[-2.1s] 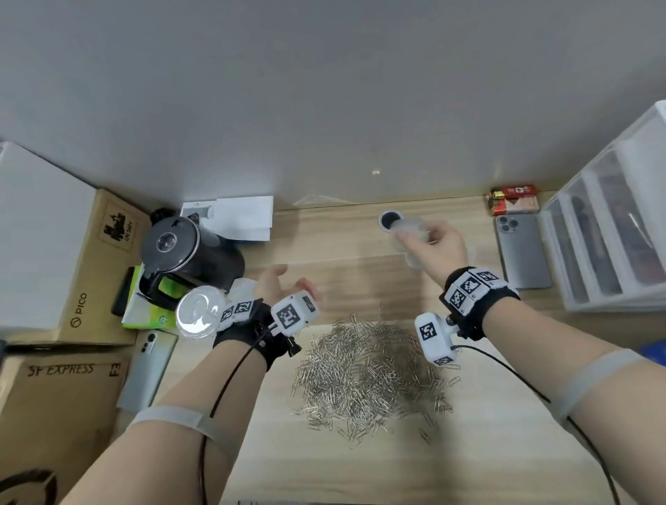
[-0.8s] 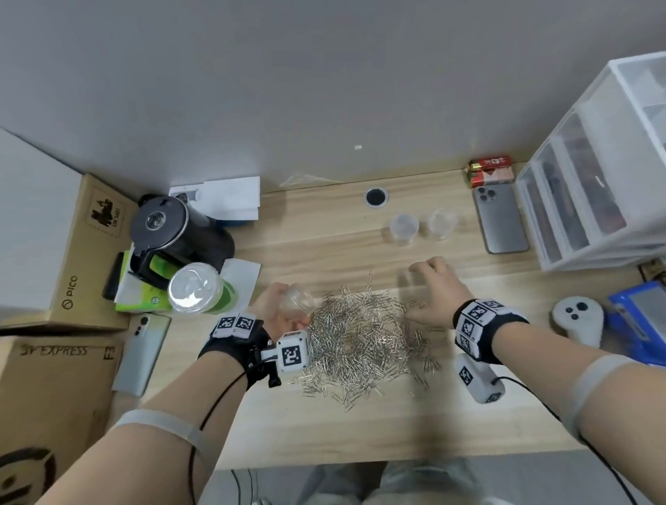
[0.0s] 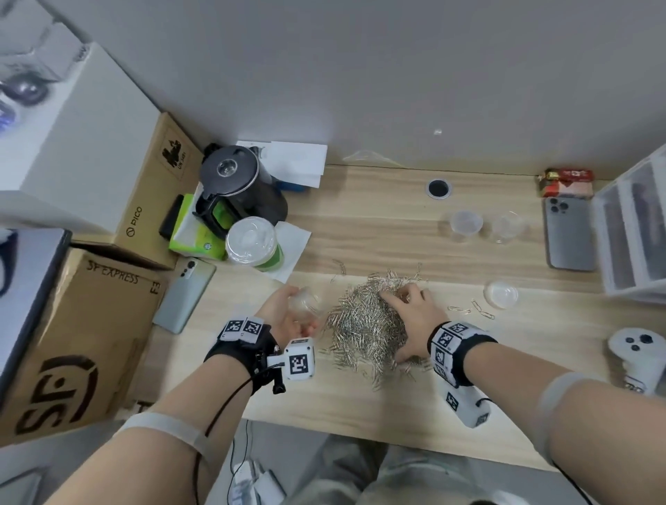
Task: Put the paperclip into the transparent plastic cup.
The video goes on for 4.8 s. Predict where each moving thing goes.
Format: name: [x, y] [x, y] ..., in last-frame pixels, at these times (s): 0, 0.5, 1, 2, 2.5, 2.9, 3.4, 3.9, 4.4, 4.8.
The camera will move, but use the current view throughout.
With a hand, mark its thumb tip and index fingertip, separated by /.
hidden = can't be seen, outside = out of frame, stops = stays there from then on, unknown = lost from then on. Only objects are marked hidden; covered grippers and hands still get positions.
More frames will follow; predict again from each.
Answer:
small transparent plastic cup: [305, 305] [309, 318] [329, 322] [352, 323] [352, 322] [350, 318] [345, 322] [328, 325] [314, 328] [310, 329]
pile of silver paperclips: [373, 326] [368, 328] [374, 327] [387, 338] [387, 338] [387, 338] [387, 338] [372, 326] [358, 329] [357, 330]
bunch of silver paperclips: hidden hidden [388, 310] [370, 309] [358, 316] [352, 315] [345, 321] [328, 323] [315, 326] [311, 326]
left hand: [305, 295]/[315, 309] [306, 310]/[315, 323] [329, 312]/[331, 329] [352, 311]/[357, 322] [367, 297]/[365, 311] [360, 289]/[370, 305] [360, 311]/[362, 305] [332, 323]/[342, 313] [322, 328]/[327, 315] [323, 312]/[323, 315]
right hand: [392, 361]/[382, 291] [376, 358]/[373, 294] [384, 332]/[380, 313] [361, 317]/[356, 307] [375, 315]/[356, 305] [369, 306]/[354, 297] [367, 305]/[356, 289] [375, 344]/[375, 284] [356, 339]/[346, 304] [358, 335]/[341, 313]

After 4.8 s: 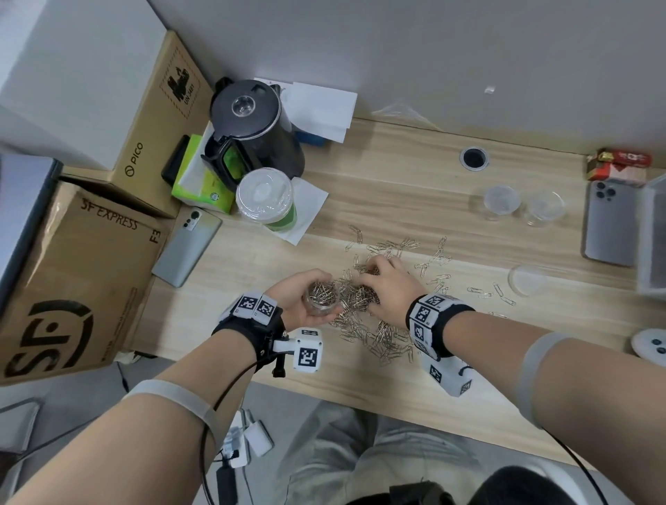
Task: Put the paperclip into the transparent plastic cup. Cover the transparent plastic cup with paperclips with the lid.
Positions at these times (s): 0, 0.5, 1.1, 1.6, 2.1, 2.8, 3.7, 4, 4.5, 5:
small transparent plastic cup: [321, 298] [341, 293] [367, 292] [370, 292] [374, 292] [375, 287] [387, 282] [387, 280] [422, 278] [461, 281]
pile of silver paperclips: [373, 304] [387, 308] [404, 318] stops
bunch of silver paperclips: [322, 295] [341, 290] [366, 289] [370, 288] [373, 289] [373, 284] [384, 280] [384, 278] [418, 276] [455, 279]
left hand: [337, 281]/[335, 284] [343, 261]/[347, 280] [368, 260]/[372, 280] [372, 263]/[379, 276] [381, 263]/[389, 277] [386, 265]/[391, 276] [390, 261]/[403, 268] [402, 262]/[401, 265] [445, 262]/[434, 265] [478, 267]/[468, 273]
right hand: [369, 308]/[353, 283] [395, 284]/[383, 279] [395, 279]/[385, 275] [381, 289]/[367, 277] [390, 284]/[374, 268] [399, 274]/[387, 272] [402, 278]/[394, 269] [413, 268]/[404, 257] [480, 268]/[474, 255] [515, 295]/[533, 271]

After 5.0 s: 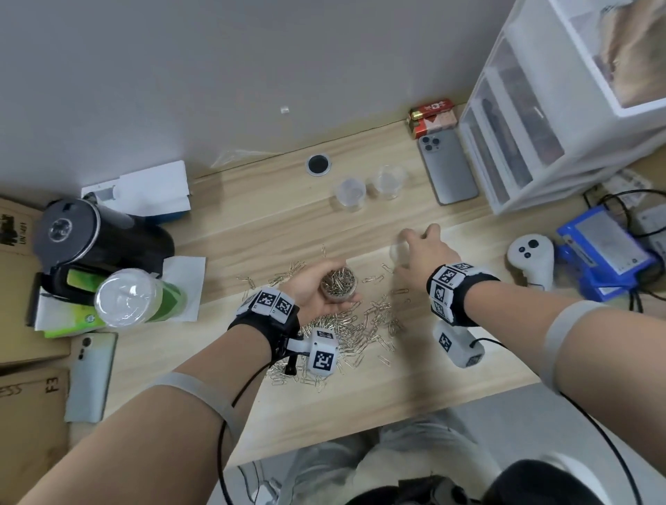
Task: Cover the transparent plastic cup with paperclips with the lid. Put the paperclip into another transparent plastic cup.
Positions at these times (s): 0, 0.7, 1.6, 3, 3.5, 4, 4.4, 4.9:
small transparent plastic cup: [338, 284] [308, 291] [307, 296] [401, 249] [414, 246] stops
round transparent lid: [402, 251] [311, 287] [312, 292] [402, 246] [410, 242] hidden hidden hidden
small transparent plastic cup: [351, 193] [351, 193] [351, 193] [351, 193] [351, 193] [343, 196] [290, 254] [303, 273]
round transparent lid: [351, 190] [351, 190] [351, 190] [351, 190] [351, 190] [342, 193] [291, 245] [368, 231]
left hand: [348, 264]/[350, 270] [292, 260]/[316, 266] [296, 285]/[316, 291] [317, 260]/[328, 271] [295, 245]/[308, 254] [267, 266]/[281, 275] [275, 244]/[302, 256] [290, 261]/[312, 281]
right hand: [400, 267]/[405, 239] [312, 312]/[293, 273] [322, 309]/[290, 281] [402, 263]/[403, 239] [379, 204]/[387, 175] [342, 205]/[339, 183] [281, 258]/[293, 240] [356, 250]/[363, 214]

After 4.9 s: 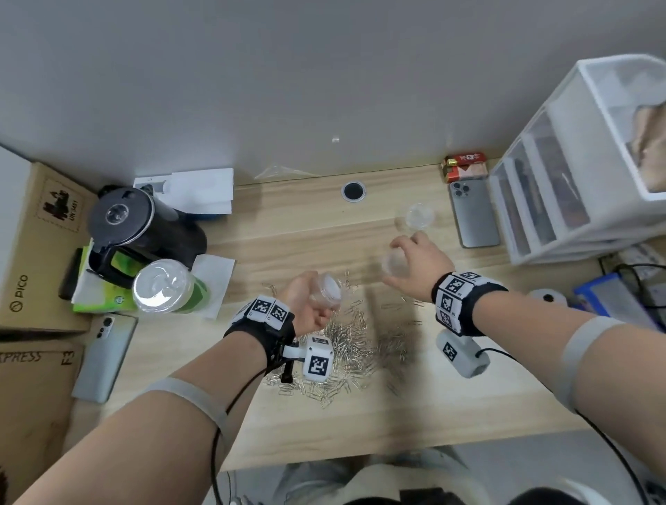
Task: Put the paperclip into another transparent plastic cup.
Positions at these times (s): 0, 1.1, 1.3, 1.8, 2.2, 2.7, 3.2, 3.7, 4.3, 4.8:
small transparent plastic cup: [326, 291] [317, 301] [310, 309] [306, 309] [288, 319] [273, 332] [277, 330] [279, 326] [265, 336] [264, 341]
round transparent lid: [394, 261] [439, 279] stops
pile of silver paperclips: [351, 344] [351, 344] [351, 344] [351, 344] [335, 349] [327, 345] [330, 344] [329, 342] [317, 347] [312, 351]
left hand: [316, 278]/[333, 300] [309, 289]/[322, 306] [301, 297]/[317, 315] [296, 300]/[312, 316] [278, 310]/[299, 327] [262, 322]/[282, 334] [267, 320]/[286, 333] [268, 318]/[288, 333] [255, 327]/[273, 339] [253, 333]/[270, 343]
right hand: [381, 277]/[391, 245] [410, 323]/[406, 298] [401, 328]/[399, 305] [383, 316]/[386, 317] [373, 341]/[396, 365] [386, 298]/[394, 320] [360, 325]/[362, 341] [365, 365]/[367, 381] [355, 374]/[323, 315] [323, 386]/[302, 331]

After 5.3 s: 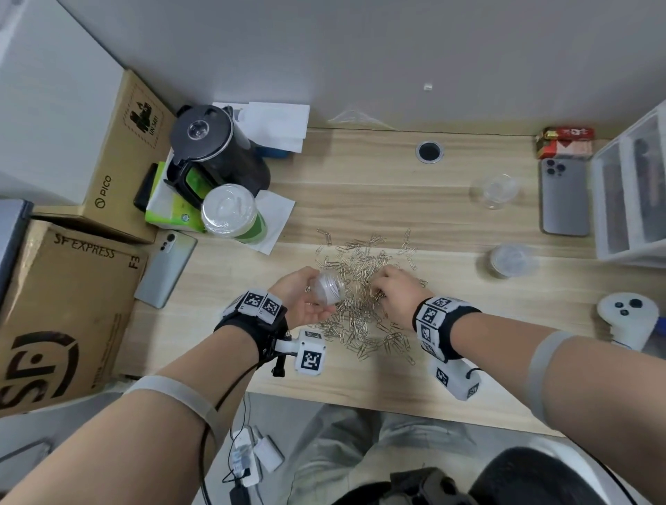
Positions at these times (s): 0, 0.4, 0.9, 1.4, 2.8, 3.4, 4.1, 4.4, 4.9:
small transparent plastic cup: [327, 288] [337, 291] [333, 291] [330, 288] [308, 291] [300, 297] [297, 302] [299, 301] [314, 291]
pile of silver paperclips: [366, 300] [369, 312] [369, 312] [369, 312] [354, 299] [347, 303] [339, 306] [341, 308] [360, 311]
bunch of silver paperclips: [375, 288] [366, 271] [343, 281] [331, 286] [309, 291] [299, 298] [297, 301] [299, 300] [314, 290]
left hand: [322, 276]/[327, 286] [335, 278]/[340, 285] [328, 281]/[342, 283] [331, 265]/[342, 275] [318, 272]/[319, 279] [309, 292]/[311, 287] [305, 283]/[308, 289] [304, 278]/[308, 288] [304, 269]/[320, 282]
right hand: [388, 301]/[374, 296] [355, 279]/[352, 276] [343, 292]/[330, 282] [353, 278]/[324, 279] [362, 326]/[350, 254] [354, 330]/[348, 272] [335, 329]/[328, 279] [344, 304]/[337, 295] [360, 280]/[350, 278]

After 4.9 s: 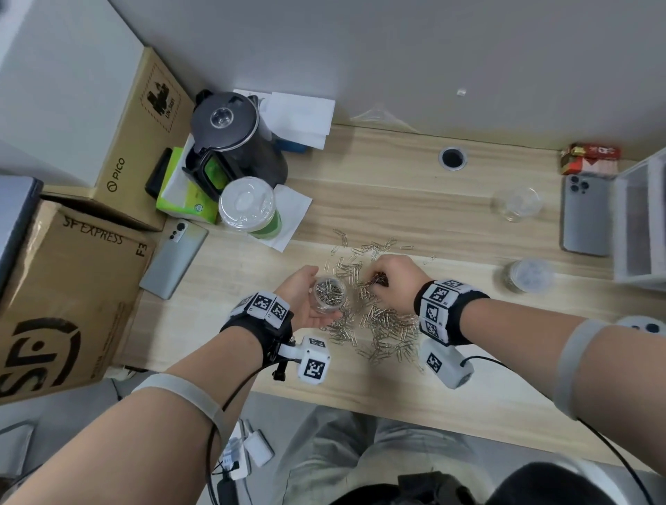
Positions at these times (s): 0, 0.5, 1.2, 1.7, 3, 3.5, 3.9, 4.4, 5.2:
small transparent plastic cup: [329, 294] [338, 297] [336, 294] [332, 297] [315, 307] [323, 307] [336, 304] [350, 293] [361, 294]
pile of silver paperclips: [379, 315] [379, 315] [384, 309] [375, 312] [357, 312] [354, 308] [367, 313] [391, 321] [391, 321]
bunch of silver paperclips: [329, 293] [339, 294] [336, 294] [332, 296] [315, 306] [323, 306] [336, 303] [350, 292] [361, 292]
left hand: [320, 271]/[335, 285] [336, 279]/[351, 288] [351, 293]/[344, 286] [348, 281]/[335, 287] [317, 283]/[324, 299] [324, 284]/[336, 301] [337, 279]/[350, 301] [351, 268]/[359, 284] [358, 264]/[376, 279]
right hand: [377, 286]/[366, 283] [345, 296]/[333, 282] [403, 315]/[396, 259] [383, 315]/[372, 287] [350, 332]/[354, 283] [342, 321]/[336, 287] [361, 300]/[349, 293] [367, 288]/[362, 287] [378, 280]/[360, 273]

